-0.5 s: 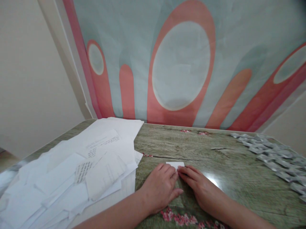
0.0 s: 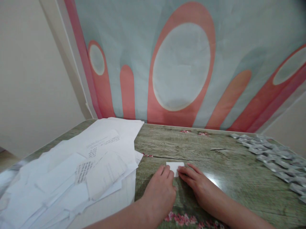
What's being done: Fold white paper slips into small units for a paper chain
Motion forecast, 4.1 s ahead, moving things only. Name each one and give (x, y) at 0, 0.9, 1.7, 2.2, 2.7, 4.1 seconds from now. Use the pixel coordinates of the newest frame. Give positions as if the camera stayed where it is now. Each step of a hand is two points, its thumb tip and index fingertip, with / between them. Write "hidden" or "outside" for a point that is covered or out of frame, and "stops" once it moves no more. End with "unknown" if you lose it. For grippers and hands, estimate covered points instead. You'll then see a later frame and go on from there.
left hand: (177, 189)/(173, 184) (173, 181)/(177, 178) (172, 176)/(173, 177) (174, 174)/(176, 176) (173, 171)/(173, 172) (182, 195)/(177, 179)
right hand: (192, 182)/(176, 175) (186, 183)/(174, 177) (197, 185)/(176, 177) (200, 189)/(175, 179) (200, 188)/(175, 177) (192, 187)/(175, 178)

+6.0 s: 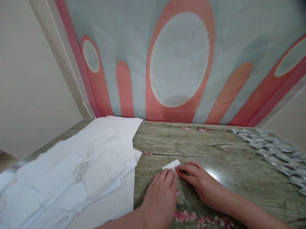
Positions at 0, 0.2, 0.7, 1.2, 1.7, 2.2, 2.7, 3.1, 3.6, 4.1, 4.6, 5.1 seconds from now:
left hand: (180, 193)/(177, 175) (180, 191)/(178, 176) (178, 189)/(179, 175) (177, 186)/(179, 175) (175, 185)/(178, 175) (175, 184)/(177, 173) (174, 183)/(178, 172) (172, 185)/(177, 172) (171, 185)/(177, 172) (171, 186)/(177, 174) (166, 179)/(169, 170) (167, 180)/(168, 170)
right hand: (190, 181)/(173, 172) (190, 180)/(173, 172) (197, 183)/(174, 171) (199, 184)/(175, 175) (196, 184)/(174, 176) (196, 184)/(174, 178) (196, 185)/(175, 176) (197, 187)/(175, 176) (200, 192)/(175, 175) (202, 189)/(174, 178) (200, 189)/(175, 178) (200, 193)/(174, 178)

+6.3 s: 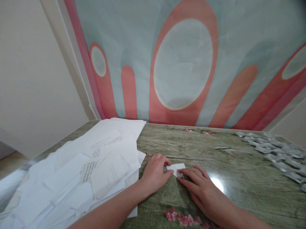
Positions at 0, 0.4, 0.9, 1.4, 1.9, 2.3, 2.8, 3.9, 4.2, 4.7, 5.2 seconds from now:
left hand: (171, 171)/(170, 166) (172, 172)/(170, 167) (173, 174)/(171, 167) (175, 173)/(176, 168) (175, 173)/(177, 170) (175, 174)/(177, 170) (175, 174)/(179, 170) (175, 181)/(180, 176) (176, 183)/(180, 175) (174, 189)/(176, 179) (172, 190)/(175, 174)
right hand: (192, 186)/(176, 180) (192, 187)/(176, 180) (192, 187)/(176, 181) (191, 188)/(175, 180) (188, 188)/(174, 178) (189, 188)/(174, 179) (190, 187)/(175, 179) (186, 187)/(178, 170) (184, 186)/(178, 170) (184, 185)/(181, 167) (184, 186)/(179, 170)

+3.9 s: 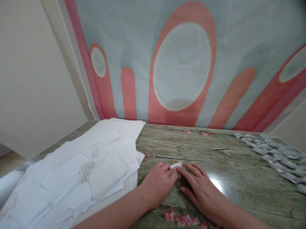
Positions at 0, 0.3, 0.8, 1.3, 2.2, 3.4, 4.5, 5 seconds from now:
small folded white paper slip: (176, 166) (176, 166) (176, 169) (175, 170) (175, 170) (179, 177) (181, 174) (180, 174)
left hand: (174, 182)/(179, 176) (175, 183)/(179, 175) (173, 190)/(175, 179) (170, 190)/(174, 175) (171, 172)/(167, 165) (174, 178)/(171, 168) (176, 176)/(177, 175) (178, 181)/(177, 180)
right hand: (184, 187)/(177, 171) (182, 186)/(176, 171) (183, 186)/(180, 167) (182, 186)/(178, 171) (186, 184)/(179, 173) (186, 180)/(186, 175) (188, 176)/(185, 178) (186, 179)/(184, 181)

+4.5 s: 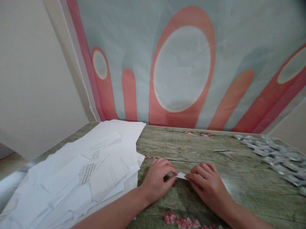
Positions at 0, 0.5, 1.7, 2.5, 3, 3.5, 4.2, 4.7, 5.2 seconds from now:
left hand: (176, 178)/(177, 177) (178, 183)/(178, 182) (176, 174)/(173, 175) (175, 173)/(174, 171) (186, 191)/(185, 180) (186, 192)/(184, 178) (182, 189)/(179, 174) (182, 189)/(177, 173) (181, 187)/(174, 171)

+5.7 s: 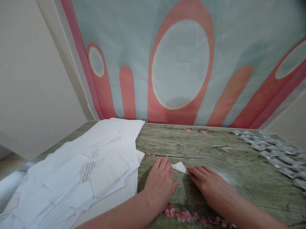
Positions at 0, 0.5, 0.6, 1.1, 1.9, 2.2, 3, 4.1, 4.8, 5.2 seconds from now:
left hand: (180, 183)/(174, 167) (175, 175)/(176, 172) (175, 175)/(175, 172) (173, 172)/(176, 173) (173, 172)/(174, 171) (173, 172)/(173, 170) (174, 173)/(175, 172) (176, 170)/(176, 170) (177, 171)/(178, 170) (177, 172)/(178, 172)
right hand: (196, 181)/(187, 176) (195, 173)/(188, 172) (192, 172)/(187, 170) (187, 172)/(186, 169) (186, 171)/(183, 167) (186, 172)/(183, 165) (190, 173)/(186, 174) stops

